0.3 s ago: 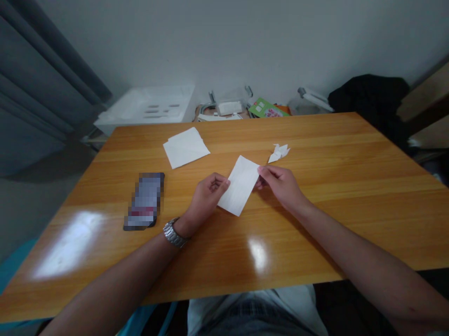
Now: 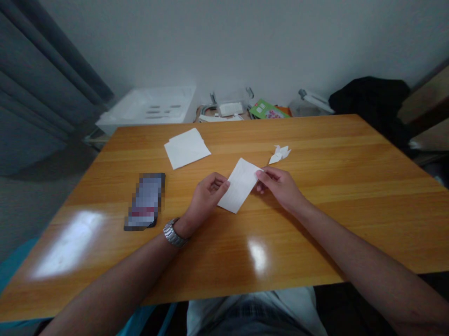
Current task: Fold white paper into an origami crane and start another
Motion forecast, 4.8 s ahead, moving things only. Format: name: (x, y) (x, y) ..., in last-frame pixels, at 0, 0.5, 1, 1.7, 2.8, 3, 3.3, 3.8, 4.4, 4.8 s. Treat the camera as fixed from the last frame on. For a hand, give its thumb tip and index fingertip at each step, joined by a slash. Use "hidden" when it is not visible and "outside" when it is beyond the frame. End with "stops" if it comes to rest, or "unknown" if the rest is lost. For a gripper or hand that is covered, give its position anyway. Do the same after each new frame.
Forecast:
folded white paper: (240, 185) (237, 187) (235, 192) (243, 180) (235, 175) stops
left hand: (232, 183)/(227, 187) (230, 181)/(229, 181) (229, 180)/(227, 183) (244, 212)/(250, 196) (231, 201)/(237, 185) (230, 203)/(237, 185) (230, 202)/(236, 186) (221, 203)/(229, 197) (230, 202)/(234, 185) (228, 197)/(228, 179)
right hand: (257, 172)/(255, 181) (251, 181)/(249, 182) (251, 178)/(250, 186) (257, 169)/(257, 178) (245, 200)/(237, 181) (244, 199)/(237, 182) (252, 188)/(249, 172) (254, 186)/(250, 169) (253, 184)/(253, 168) (252, 193)/(246, 187)

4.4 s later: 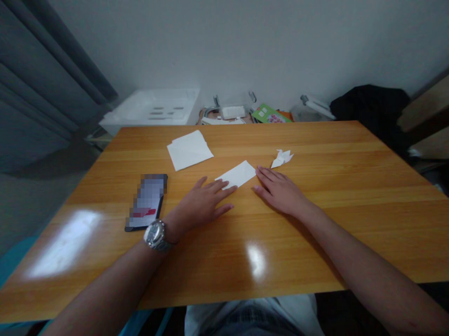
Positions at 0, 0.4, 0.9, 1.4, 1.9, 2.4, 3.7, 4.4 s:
folded white paper: (236, 176) (234, 175) (237, 183) (236, 185) (238, 185) (240, 183) (240, 187) (240, 189)
left hand: (232, 205)/(236, 188) (229, 199)/(230, 182) (231, 203)/(232, 186) (232, 205)/(232, 188) (234, 203)/(233, 190) (234, 200)/(234, 191) (233, 194)/(234, 178) (232, 194)/(232, 180)
right hand: (255, 188)/(255, 171) (253, 196)/(247, 190) (252, 202)/(242, 188) (249, 207)/(241, 194) (248, 200)/(241, 198) (251, 192)/(245, 193) (248, 186)/(248, 185) (247, 189)/(243, 179)

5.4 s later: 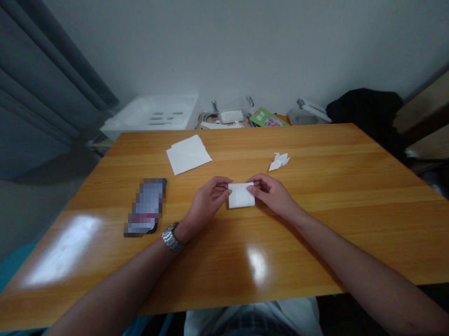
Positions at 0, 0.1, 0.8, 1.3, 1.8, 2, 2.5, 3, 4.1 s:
folded white paper: (241, 195) (241, 195) (242, 197) (240, 195) (239, 191) (238, 191) (243, 200) (245, 206) (243, 209)
left hand: (230, 191)/(230, 184) (231, 191)/(230, 184) (231, 191)/(231, 186) (230, 189)/(229, 184) (229, 186)/(226, 182) (229, 186)/(226, 183) (234, 193)/(232, 188) (239, 196)/(236, 192) (239, 199)/(236, 200)
right hand: (248, 188)/(247, 184) (247, 189)/(248, 185) (248, 189)/(248, 187) (247, 190)/(247, 184) (246, 196)/(243, 175) (245, 197)/(243, 176) (246, 192)/(243, 186) (245, 195)/(244, 197) (243, 196)/(243, 196)

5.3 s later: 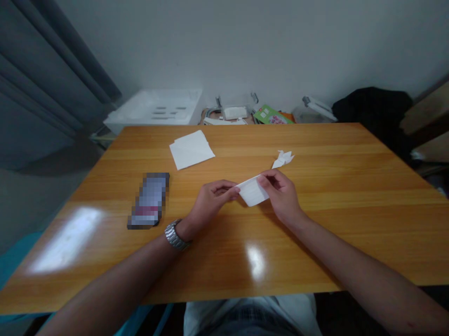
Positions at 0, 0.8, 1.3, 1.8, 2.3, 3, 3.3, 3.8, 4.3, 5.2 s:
folded white paper: (253, 191) (252, 189) (238, 192) (237, 199) (237, 200) (237, 203) (241, 203) (244, 199) (248, 192) (250, 191)
left hand: (241, 191)/(240, 189) (239, 187)/(237, 188) (229, 178)/(228, 184) (233, 182)/(231, 187) (240, 190)/(236, 194) (236, 186)/(234, 193) (238, 189)/(238, 194) (238, 189)/(237, 196) (238, 188)/(237, 199) (238, 200)/(244, 190)
right hand: (258, 178)/(259, 180) (261, 178)/(261, 179) (251, 184)/(252, 187) (247, 189)/(247, 193) (245, 193)/(245, 198) (244, 194)/(245, 199) (247, 192)/(246, 199) (250, 188)/(249, 194) (254, 183)/(252, 187) (254, 184)/(254, 188)

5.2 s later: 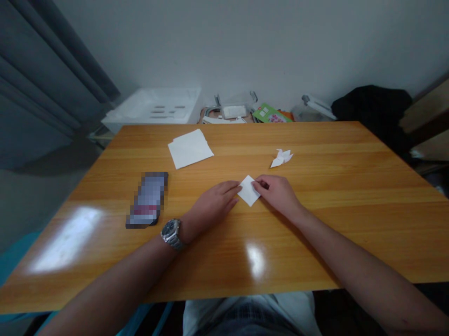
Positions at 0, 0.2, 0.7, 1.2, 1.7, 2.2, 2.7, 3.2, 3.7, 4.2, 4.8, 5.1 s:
left hand: (237, 199)/(243, 189) (240, 203)/(244, 190) (239, 206)/(244, 191) (237, 207)/(242, 194) (243, 211)/(245, 193) (243, 210)/(245, 194) (243, 209)/(245, 194) (245, 208)/(246, 191) (242, 206)/(246, 191) (238, 201)/(239, 186) stops
right hand: (253, 183)/(253, 188) (253, 182)/(252, 176) (247, 197)/(240, 181) unknown

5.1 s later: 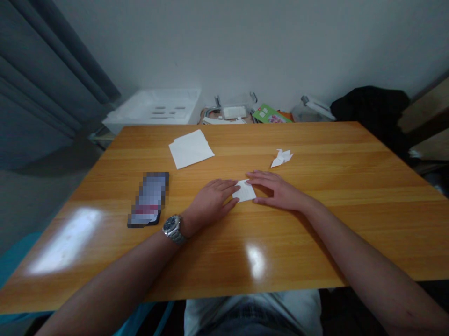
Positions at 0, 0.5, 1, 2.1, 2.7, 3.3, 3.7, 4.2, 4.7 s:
folded white paper: (244, 190) (244, 191) (242, 196) (237, 192) (240, 191) (234, 177) (233, 175) (236, 176) (237, 177)
left hand: (237, 200)/(241, 188) (241, 206)/(240, 190) (235, 191)/(233, 192) (240, 203)/(241, 185) (232, 202)/(245, 189) (238, 199)/(240, 185) stops
right hand: (255, 200)/(246, 183) (255, 192)/(251, 192) (253, 191)/(257, 186) (246, 201)/(242, 185) (251, 191)/(243, 182) (249, 192)/(243, 182) (254, 191)/(246, 183) stops

